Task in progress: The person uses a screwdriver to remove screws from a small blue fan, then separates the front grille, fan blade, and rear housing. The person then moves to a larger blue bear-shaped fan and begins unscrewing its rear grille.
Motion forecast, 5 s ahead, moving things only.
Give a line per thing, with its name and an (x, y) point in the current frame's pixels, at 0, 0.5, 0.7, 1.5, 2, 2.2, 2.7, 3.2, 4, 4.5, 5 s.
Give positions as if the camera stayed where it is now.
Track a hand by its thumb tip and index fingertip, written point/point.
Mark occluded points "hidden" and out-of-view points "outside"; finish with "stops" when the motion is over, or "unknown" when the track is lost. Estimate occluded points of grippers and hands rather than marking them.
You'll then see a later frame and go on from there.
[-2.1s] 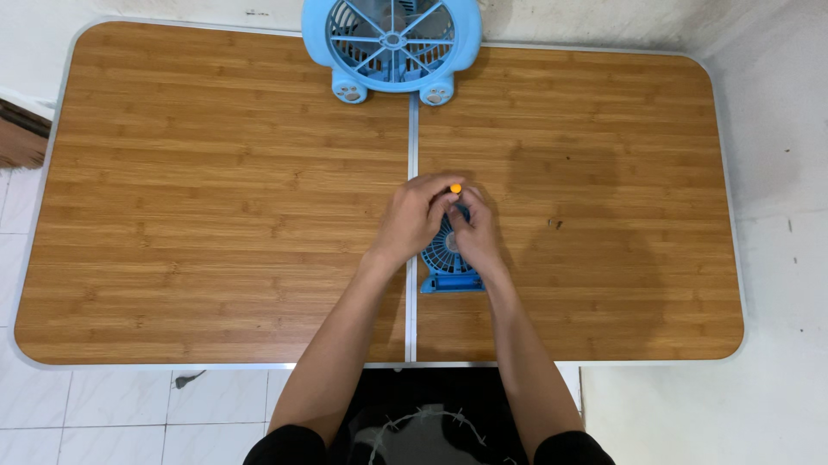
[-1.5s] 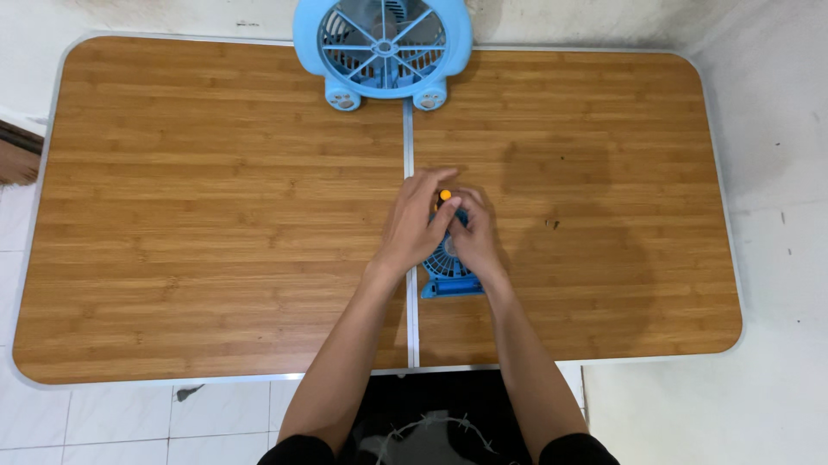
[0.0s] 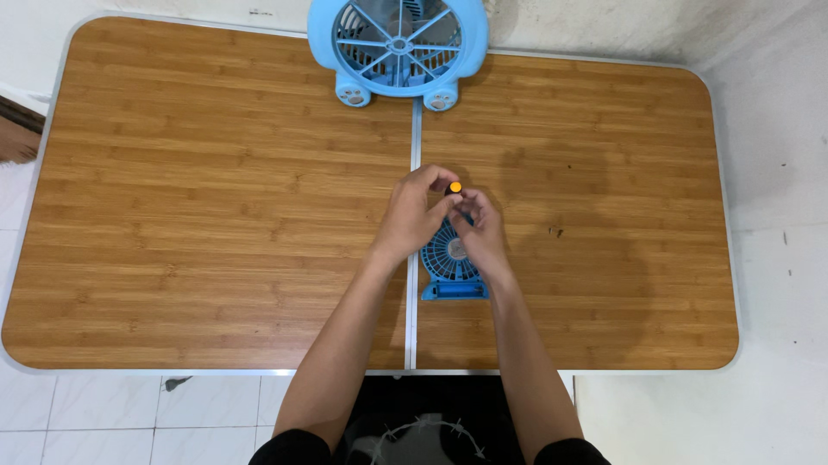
black and orange screwdriver: (454, 191) (453, 196) (447, 192) (432, 201) (404, 201) (401, 208) (411, 207) (534, 213) (532, 219) (462, 188) (420, 246)
tiny dark screw: hidden hidden hidden hidden hidden hidden (491, 206) (580, 233) (568, 232) stops
left hand: (458, 197)/(452, 181) (458, 206)/(457, 175) (448, 203)/(449, 176) (436, 206)/(427, 188) (410, 204)/(394, 189) (404, 212)/(389, 197) (416, 212)/(405, 197) (539, 218)/(530, 200) (539, 224)/(532, 206) (464, 202)/(468, 180) (438, 245)/(422, 237)
right hand: (452, 214)/(452, 196) (450, 211)/(445, 197) (445, 216)/(450, 202) (439, 215)/(449, 216) (443, 217)/(448, 213) (446, 213)/(451, 210) (488, 204)/(494, 204) (584, 238)/(585, 232) (575, 239)/(576, 237) (524, 246)/(526, 234) (484, 237)/(493, 217)

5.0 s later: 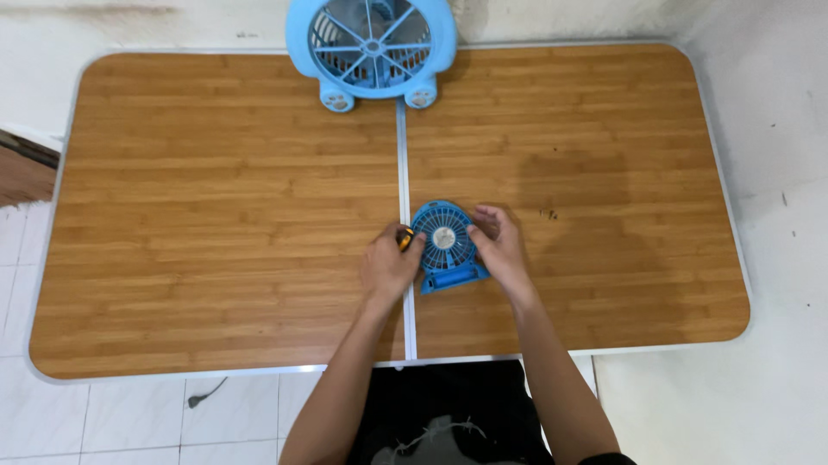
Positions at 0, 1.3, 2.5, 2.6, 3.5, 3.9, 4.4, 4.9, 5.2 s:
black and orange screwdriver: (405, 238) (395, 196) (398, 201) (399, 200) (412, 187) hidden hidden hidden hidden
small blue fan rear housing with circuit board: (445, 245) (409, 189) (414, 195) (415, 194) (424, 206) stops
small blue spiral front grille: hidden (427, 187) (429, 193) (431, 192) (442, 202) stops
left hand: (422, 235)/(407, 229) (435, 210)/(396, 173) (437, 213)/(410, 167) (436, 213)/(411, 167) (444, 220)/(441, 175) (443, 216)/(437, 175) (442, 219)/(435, 178) (443, 216)/(437, 177) (430, 225)/(434, 175)
right hand: (469, 225)/(477, 205) (419, 216)/(434, 196) (417, 234)/(421, 168) (419, 230)/(422, 167) (427, 229)/(437, 164) stops

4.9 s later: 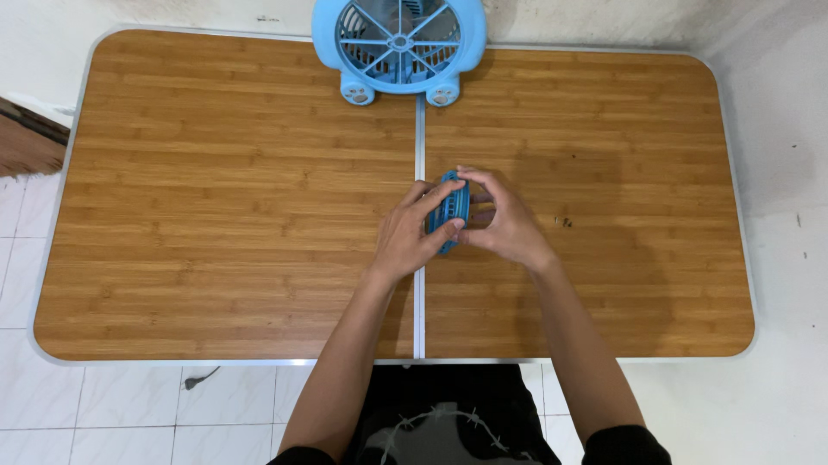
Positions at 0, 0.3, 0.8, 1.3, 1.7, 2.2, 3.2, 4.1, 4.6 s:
small blue fan rear housing with circuit board: (445, 208) (446, 211) (444, 209) (446, 210) (445, 209) (445, 210) (442, 213) (442, 219) (429, 222)
left hand: (465, 224)/(461, 183) (451, 232)/(459, 180) (451, 233)/(456, 182) (457, 221)/(447, 190) (454, 217)/(446, 187) (452, 217)/(446, 187) (451, 218)/(443, 188) (449, 224)/(441, 192) (435, 220)/(427, 190)
right hand: (450, 239)/(458, 175) (451, 235)/(459, 174) (455, 237)/(458, 182) (450, 234)/(455, 177) (450, 238)/(454, 179) (448, 239)/(454, 183) (451, 239)/(456, 194) (452, 240)/(456, 194) (459, 244)/(467, 195)

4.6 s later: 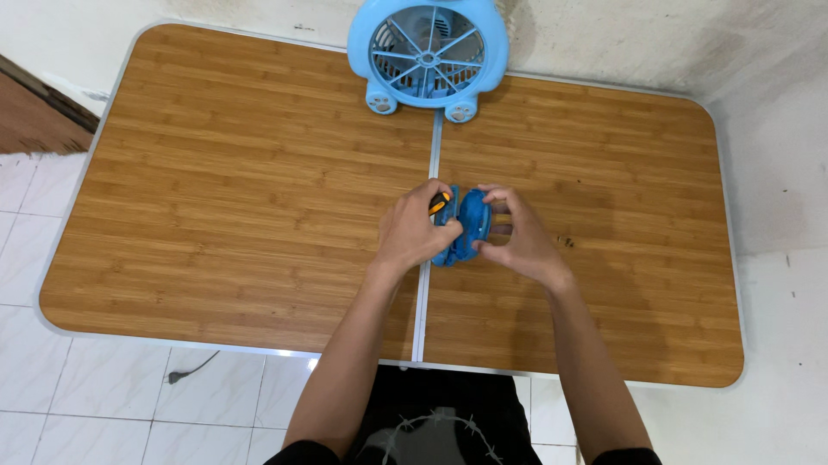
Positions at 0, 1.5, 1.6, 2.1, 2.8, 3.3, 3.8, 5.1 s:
black and orange screwdriver: (439, 203) (442, 231) (438, 231) (405, 190) (382, 174) (395, 183) (399, 185) (465, 254)
small blue fan rear housing with circuit board: (446, 222) (459, 217) (453, 217) (437, 189) (419, 197) (427, 206) (433, 206) (448, 222)
small blue spiral front grille: (474, 222) (479, 219) (477, 218) (498, 201) (496, 205) (498, 210) (495, 214) (512, 215)
translucent fan blade: hidden hidden hidden (438, 183) (418, 192) (426, 201) (431, 202) (448, 215)
left hand: (453, 221)/(447, 193) (462, 238)/(443, 216) (457, 235)/(443, 213) (418, 189)/(411, 180) (395, 171)/(387, 166) (401, 185)/(395, 177) (407, 187)/(400, 179) (459, 269)/(456, 253)
right hand: (473, 247)/(484, 201) (462, 241)/(488, 202) (466, 242)/(490, 202) (519, 203)/(527, 187) (532, 187)/(530, 182) (529, 191)/(529, 186) (524, 198)/(526, 187) (506, 261)/(493, 233)

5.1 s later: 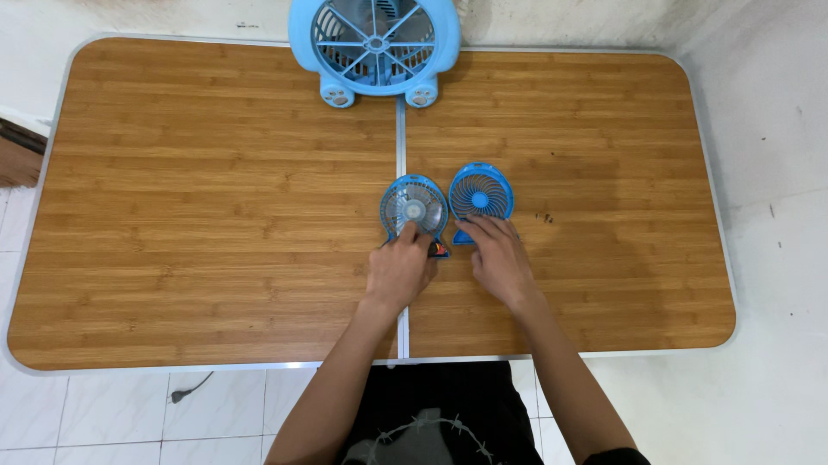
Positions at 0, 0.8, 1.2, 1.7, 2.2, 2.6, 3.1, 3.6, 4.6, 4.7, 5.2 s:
black and orange screwdriver: (436, 248) (381, 212) (405, 214) (410, 215) (409, 215) (407, 214) (401, 215) (421, 213) (657, 282) (652, 284) (626, 266)
translucent fan blade: (414, 209) (415, 210) (421, 213) (421, 214) (421, 211) (421, 210) (419, 210) (440, 207) (661, 271) (657, 272) (652, 276)
left hand: (431, 263)/(427, 247) (390, 218)/(390, 197) (419, 231)/(407, 203) (419, 232)/(412, 201) (421, 228)/(411, 198) (420, 227)/(411, 198) (422, 232)/(404, 198) (440, 223)/(426, 196) (647, 290)/(664, 264) (641, 291)/(660, 265) (624, 277)/(637, 252)
right hand: (478, 250)/(462, 223) (424, 232)/(419, 203) (436, 224)/(433, 214) (437, 226)/(433, 221) (438, 221)/(435, 217) (437, 220)/(433, 217) (433, 218)/(433, 216) (455, 221)/(461, 216) (683, 283)/(682, 278) (680, 283)/(679, 278) (654, 266)/(664, 248)

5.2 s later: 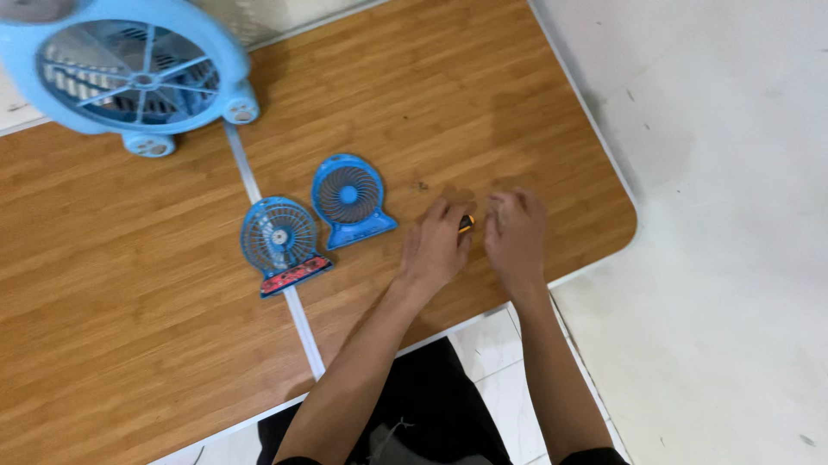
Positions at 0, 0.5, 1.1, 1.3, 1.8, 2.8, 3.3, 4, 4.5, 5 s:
black and orange screwdriver: (464, 225) hidden hidden hidden hidden (333, 222) (255, 290) (293, 269) (420, 187) (456, 166)
small blue fan rear housing with circuit board: (282, 245) (282, 245) (282, 245) (282, 245) (282, 245) (282, 245) (292, 241) (314, 213) (429, 145) (457, 134)
small blue spiral front grille: (351, 201) (348, 197) (391, 167) (458, 142) (506, 138) (518, 137) stops
left hand: (467, 236)/(470, 207) (336, 252)/(325, 224) (388, 223)/(376, 198) (446, 193)/(447, 169) (510, 181)/(506, 158) (347, 223)/(334, 197) (274, 296)/(251, 260) (303, 276)/(287, 253) (421, 201)/(419, 173) (454, 177)/(452, 157)
right hand: (491, 216)/(494, 194) (365, 247)/(345, 213) (416, 208)/(398, 182) (485, 187)/(472, 158) (543, 177)/(528, 145) (396, 210)/(383, 184) (296, 291)/(281, 263) (337, 261)/(310, 238) (453, 186)/(439, 161) (485, 170)/(473, 145)

